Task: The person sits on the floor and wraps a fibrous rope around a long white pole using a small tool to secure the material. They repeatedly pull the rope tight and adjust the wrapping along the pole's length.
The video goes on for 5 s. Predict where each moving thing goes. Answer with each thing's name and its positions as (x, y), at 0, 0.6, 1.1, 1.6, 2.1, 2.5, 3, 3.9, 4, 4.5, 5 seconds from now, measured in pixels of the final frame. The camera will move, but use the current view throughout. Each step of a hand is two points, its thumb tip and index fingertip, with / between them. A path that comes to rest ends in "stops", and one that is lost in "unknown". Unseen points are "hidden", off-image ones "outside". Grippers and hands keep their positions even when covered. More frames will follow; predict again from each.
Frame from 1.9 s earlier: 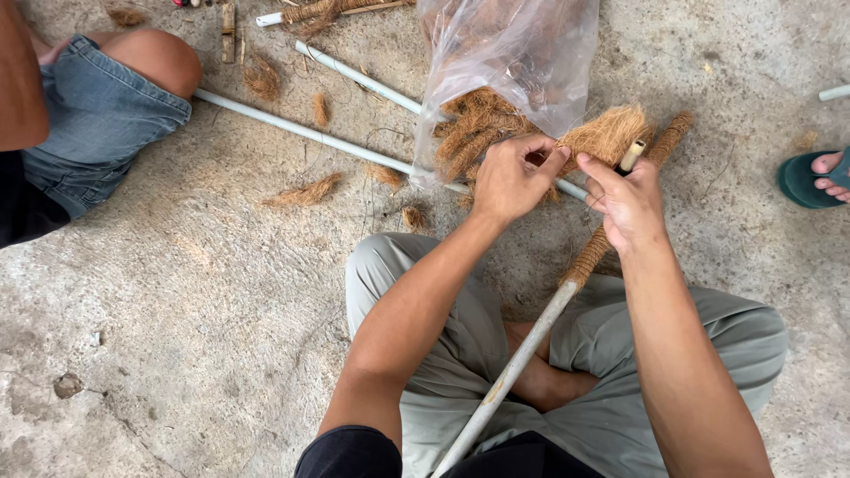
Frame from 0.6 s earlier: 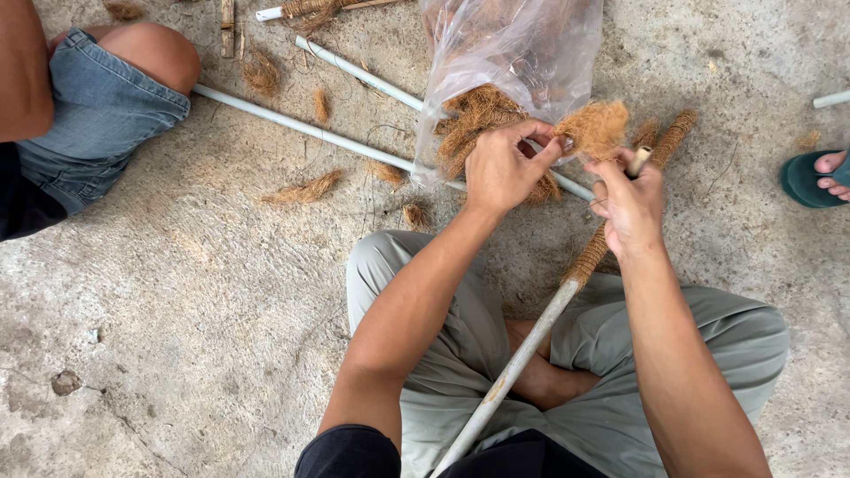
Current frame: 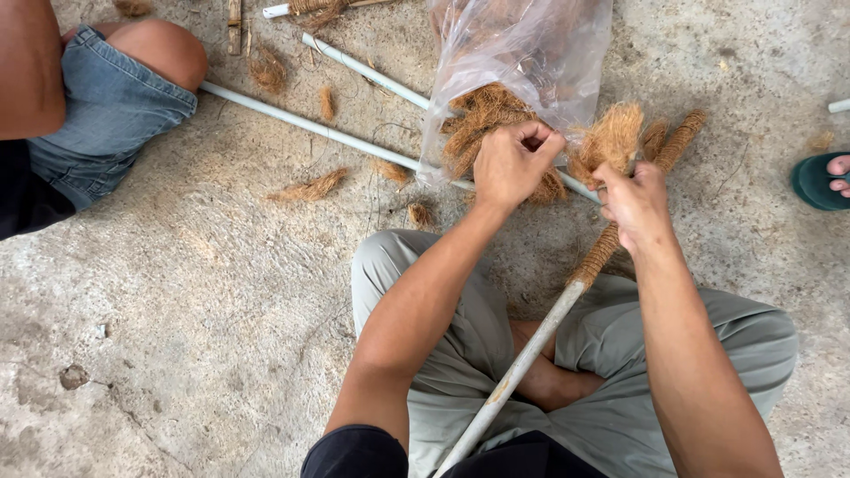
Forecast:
small bamboo spool of black thread: (630, 169) (615, 173) (634, 169) (613, 173) (569, 172) (552, 160) (535, 157) (576, 161) (576, 148) (562, 142) (636, 169)
large tuft of coconut fiber: (610, 142) (590, 157) (593, 149) (573, 123) (538, 112) (518, 92) (495, 97) (514, 80) (526, 83) (528, 88) (596, 151)
left hand: (562, 133)/(556, 140) (566, 164)/(554, 162) (587, 178)/(582, 153) (566, 136)/(567, 137) (528, 125)/(529, 128) (509, 105)/(507, 101) (486, 105)/(492, 102) (512, 94)/(519, 97) (519, 99)/(518, 99) (527, 97)/(524, 114) (577, 161)/(565, 153)
right hand: (596, 170)/(597, 173) (585, 178)/(586, 189) (591, 181)/(592, 181) (579, 179)/(575, 185) (536, 172)/(538, 186) (526, 159)/(529, 169) (506, 159)/(511, 156) (544, 160)/(555, 142) (537, 145)/(546, 135) (533, 137)/(530, 160) (599, 154)/(603, 165)

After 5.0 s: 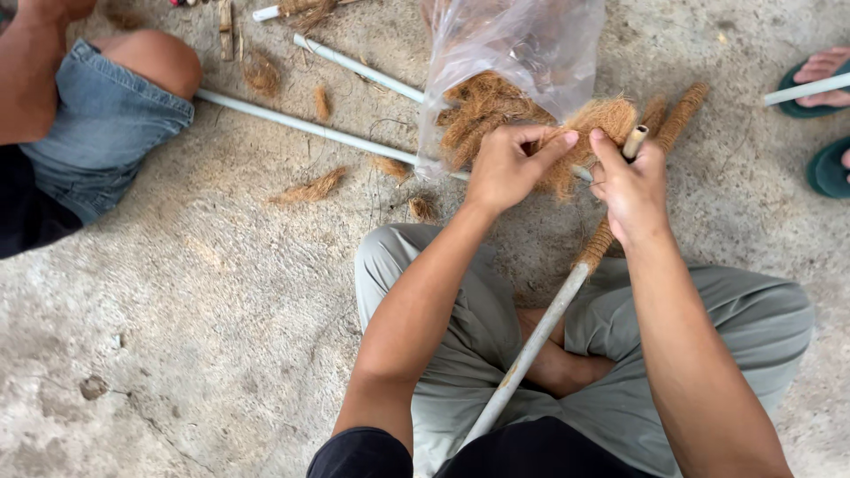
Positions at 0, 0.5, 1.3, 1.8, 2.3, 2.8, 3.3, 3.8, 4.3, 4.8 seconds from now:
small bamboo spool of black thread: (634, 143) (662, 222) (673, 253) (671, 265) (663, 268) (644, 270) (657, 270) (659, 272) (650, 272) (650, 280)
large tuft of coconut fiber: (590, 130) (604, 218) (622, 243) (638, 240) (620, 245) (599, 244) (598, 239) (609, 258) (601, 254) (594, 252)
left hand: (571, 143)/(560, 136) (600, 229)/(590, 221) (589, 254)/(584, 261) (605, 262)/(597, 264) (577, 252)/(573, 260) (575, 253)/(571, 248) (566, 246)/(560, 238) (614, 273)/(594, 271) (607, 263)/(589, 261) (603, 255)/(588, 247)
right hand: (594, 133)/(600, 143) (620, 215)/(613, 216) (627, 263)/(621, 243) (624, 271)/(623, 261) (622, 282)/(617, 271) (607, 282)/(600, 269) (621, 268)/(612, 270) (620, 272)/(624, 256) (620, 257)/(616, 268) (621, 269)/(613, 269)

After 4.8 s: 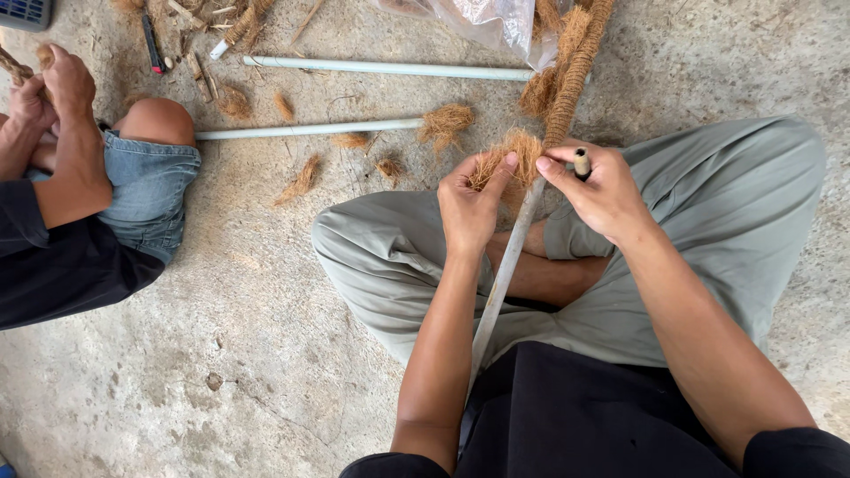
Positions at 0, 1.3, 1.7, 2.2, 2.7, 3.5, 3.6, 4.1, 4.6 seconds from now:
small bamboo spool of black thread: (582, 165) (613, 131) (618, 127) (837, 49) (589, 135) (584, 154) (585, 157) (582, 153) (576, 158)
large tuft of coconut fiber: (511, 158) (561, 157) (562, 155) (788, 44) (552, 137) (513, 155) (512, 152) (523, 149) (521, 160)
small tuft of coconut fiber: hidden hidden hidden (497, 211) (344, 129) (373, 113) stops
left hand: (514, 157)/(509, 155) (545, 183)/(533, 216) (550, 185)/(537, 221) (501, 229)/(506, 242) (479, 166)/(448, 129) (513, 164)/(522, 155) (514, 162)/(521, 154) (520, 161)/(526, 155) (522, 172)/(534, 161)
right hand: (542, 164)/(543, 167) (557, 136)/(557, 123) (559, 135)/(564, 114) (780, 11)/(771, 24) (550, 132)/(531, 135) (542, 167)/(540, 161) (542, 173)/(542, 158) (535, 168)/(539, 161) (532, 172)/(537, 170)

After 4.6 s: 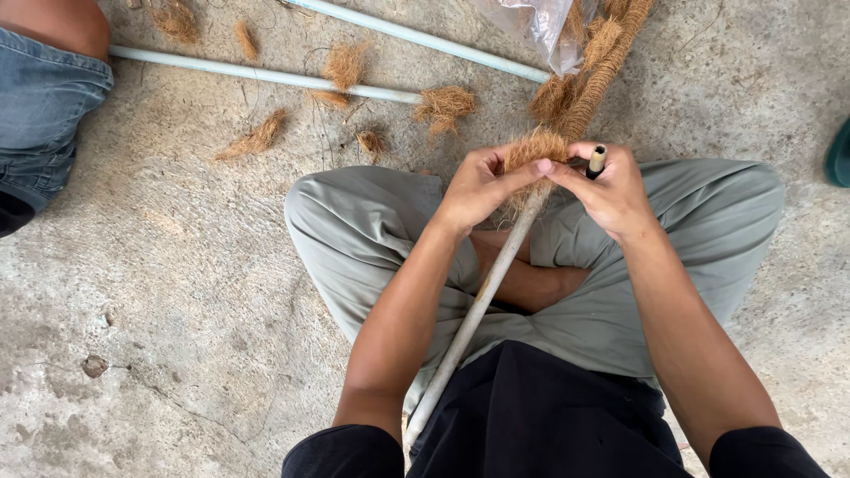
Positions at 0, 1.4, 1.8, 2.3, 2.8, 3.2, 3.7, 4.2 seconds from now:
white pole partly wrapped in coir: (542, 191) (542, 191) (558, 171) (559, 173) (561, 177) (561, 186) (545, 198) (545, 198)
small bamboo spool of black thread: (596, 162) (659, 150) (609, 127) (613, 126) (619, 129) (624, 137) (576, 160) (583, 157)
large tuft of coconut fiber: (535, 153) (523, 138) (520, 158) (522, 163) (514, 160) (508, 145) (548, 150) (536, 198)
left hand: (537, 166)/(544, 157) (518, 142)/(525, 141) (516, 160)/(508, 157) (528, 170)/(536, 164) (535, 161)/(536, 150) (527, 136)/(530, 132) (542, 145)/(558, 113) (542, 178)/(577, 139)
right hand: (548, 168)/(549, 166) (615, 142)/(616, 145) (576, 122)/(588, 141) (578, 126)/(584, 141) (584, 130)/(590, 144) (593, 130)/(616, 127) (534, 160)/(537, 163) (548, 177)/(541, 165)

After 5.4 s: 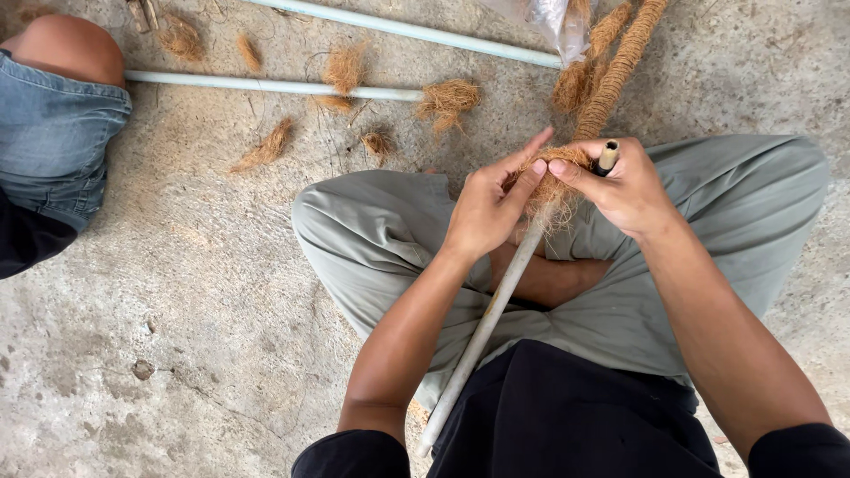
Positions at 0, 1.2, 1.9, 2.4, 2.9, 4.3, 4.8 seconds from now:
small bamboo spool of black thread: (607, 158) (615, 153) (596, 158) (609, 150) (616, 150) (573, 164) (581, 157)
large tuft of coconut fiber: (558, 173) (553, 158) (544, 186) (556, 187) (539, 174) (535, 155) (545, 182)
left hand: (538, 173)/(543, 136) (542, 174)/(548, 165) (534, 172)/(556, 140) (548, 167)/(559, 137) (530, 161)/(535, 155) (539, 155)/(554, 147) (541, 175)/(570, 134)
right hand: (554, 169)/(549, 159) (568, 157)/(559, 151) (556, 165)/(547, 173) (568, 156)/(554, 164) (578, 152)/(562, 158) (536, 178)/(542, 178) (548, 179)/(547, 180)

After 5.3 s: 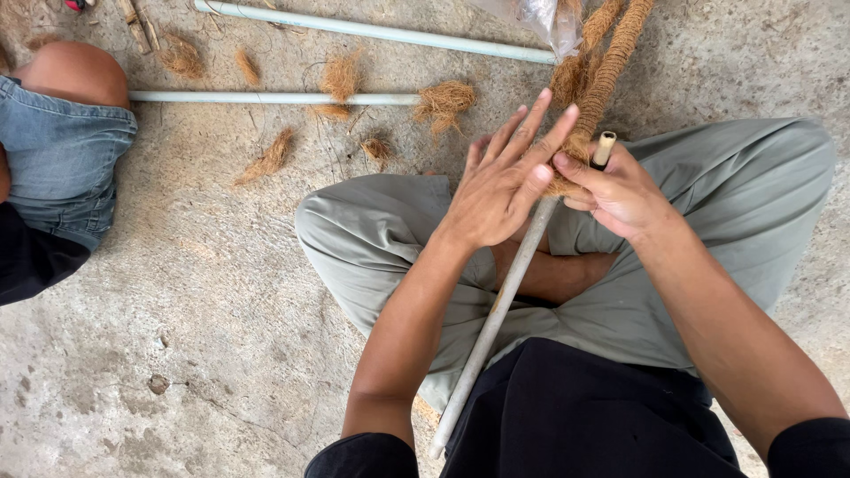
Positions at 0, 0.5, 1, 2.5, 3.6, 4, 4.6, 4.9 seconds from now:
white pole partly wrapped in coir: (549, 203) (549, 203) (549, 203) (560, 176) hidden hidden hidden hidden
small bamboo spool of black thread: (603, 150) (605, 159) (605, 154) (601, 97) hidden hidden hidden hidden
large tuft of coconut fiber: (564, 170) (555, 174) (566, 186) (511, 169) outside hidden outside outside
left hand: (558, 174)/(577, 119) (535, 140)/(567, 116) (561, 160)/(583, 126) (518, 155)/(519, 164) outside unknown
right hand: (562, 156)/(556, 162) (560, 165)/(555, 174) (566, 165)/(557, 162) (568, 97)/(587, 122) unknown

